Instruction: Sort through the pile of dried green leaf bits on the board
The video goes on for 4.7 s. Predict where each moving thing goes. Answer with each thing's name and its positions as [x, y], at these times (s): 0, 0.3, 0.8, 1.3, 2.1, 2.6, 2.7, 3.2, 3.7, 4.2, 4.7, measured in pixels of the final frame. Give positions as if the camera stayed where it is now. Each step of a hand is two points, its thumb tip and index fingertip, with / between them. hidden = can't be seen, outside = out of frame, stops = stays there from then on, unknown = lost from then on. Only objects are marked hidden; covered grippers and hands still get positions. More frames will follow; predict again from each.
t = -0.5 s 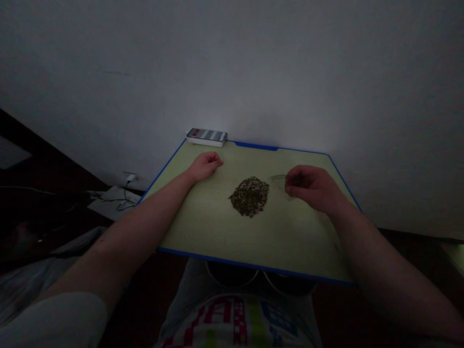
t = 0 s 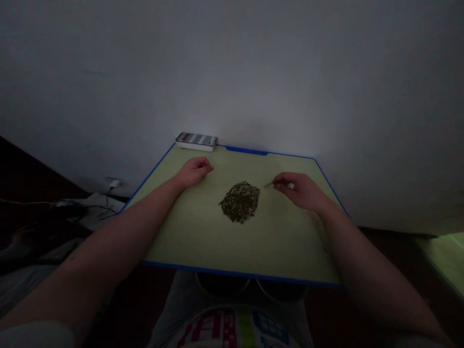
clear plastic set square: [276, 184] [280, 189] [269, 198] [268, 197] [273, 188] [269, 194] [268, 194] [265, 201] [274, 207] [272, 207] [266, 206]
right hand: [277, 186]/[271, 186] [278, 186]/[274, 189] [271, 195]/[264, 201] [270, 194]/[262, 199] [278, 187]/[269, 186] [272, 194]/[261, 192] [272, 195]/[260, 192] [270, 198]/[258, 195] [278, 205]/[266, 203] [275, 203]/[264, 200] [271, 204]/[260, 201]

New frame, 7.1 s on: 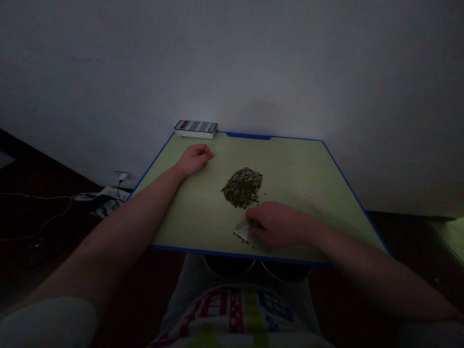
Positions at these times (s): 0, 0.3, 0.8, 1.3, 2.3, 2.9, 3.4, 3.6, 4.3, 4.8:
clear plastic set square: [245, 233] [239, 242] [232, 244] [284, 186] [279, 197] [277, 201] [277, 201] [276, 202] [279, 202] [280, 199]
right hand: [255, 230]/[255, 228] [249, 239]/[247, 237] [240, 247]/[239, 247] [282, 181]/[278, 183] [278, 191]/[270, 192] [276, 196]/[269, 198] [275, 195]/[267, 196] [275, 196]/[267, 198] [277, 195]/[271, 197] [281, 193]/[275, 195]

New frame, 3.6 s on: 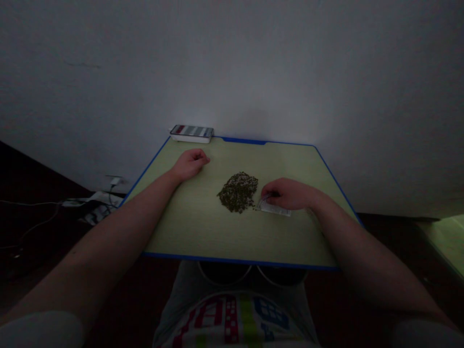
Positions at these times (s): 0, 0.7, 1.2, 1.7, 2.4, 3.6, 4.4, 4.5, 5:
clear plastic set square: [272, 206] [274, 206] [276, 203] [273, 201] [271, 204] [274, 199] [275, 184] [272, 187] [290, 197]
right hand: [271, 201]/[263, 202] [272, 199]/[266, 201] [276, 197]/[271, 199] [273, 196]/[265, 195] [269, 199]/[262, 199] [273, 193]/[268, 193] [274, 181]/[268, 186] [274, 185]/[267, 191] [295, 200]/[286, 208]

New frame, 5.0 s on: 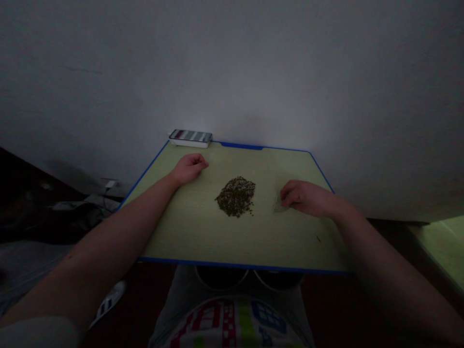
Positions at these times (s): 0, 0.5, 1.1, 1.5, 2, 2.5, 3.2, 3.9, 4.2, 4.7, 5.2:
clear plastic set square: [286, 201] [286, 189] [265, 196] [262, 197] [263, 196] [262, 197] [275, 200] [283, 202] [278, 194] [261, 196] [262, 199]
right hand: [291, 204]/[282, 212] [289, 191]/[280, 189] [269, 198]/[263, 199] [267, 200]/[260, 200] [268, 198]/[261, 198] [266, 197]/[259, 198] [274, 201]/[270, 205] [286, 201]/[281, 207] [278, 193]/[273, 196] [264, 193]/[258, 197] [266, 199]/[258, 201]

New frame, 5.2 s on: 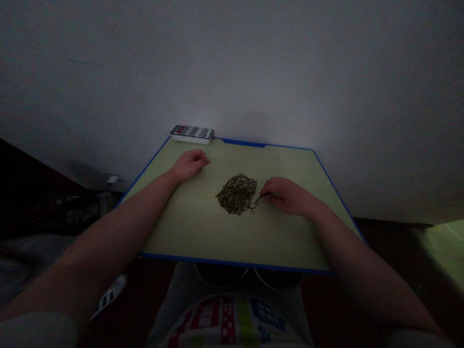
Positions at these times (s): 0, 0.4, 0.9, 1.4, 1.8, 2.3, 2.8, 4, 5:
clear plastic set square: [264, 197] [262, 198] [260, 201] [259, 204] [259, 207] [258, 214] [252, 220] [225, 248] [250, 214]
right hand: [268, 197]/[259, 199] [267, 198]/[258, 198] [266, 201]/[257, 201] [264, 203]/[254, 202] [265, 205]/[256, 204] [261, 213]/[255, 207] [257, 220]/[254, 214] [232, 248]/[233, 245] [254, 216]/[256, 213]

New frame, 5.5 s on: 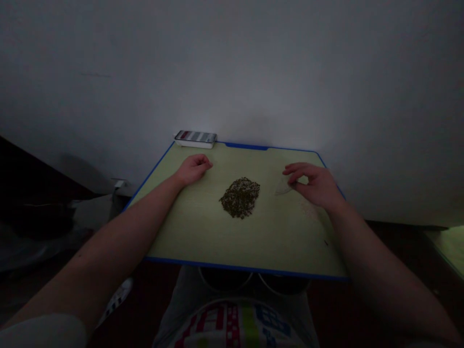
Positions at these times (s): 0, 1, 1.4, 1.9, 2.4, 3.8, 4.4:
clear plastic set square: [287, 185] [281, 178] [278, 180] [273, 192] [272, 194] stops
right hand: [290, 182]/[291, 183] [283, 178]/[278, 175] [280, 180]/[274, 178] [273, 190]/[267, 189] [272, 193]/[266, 194] stops

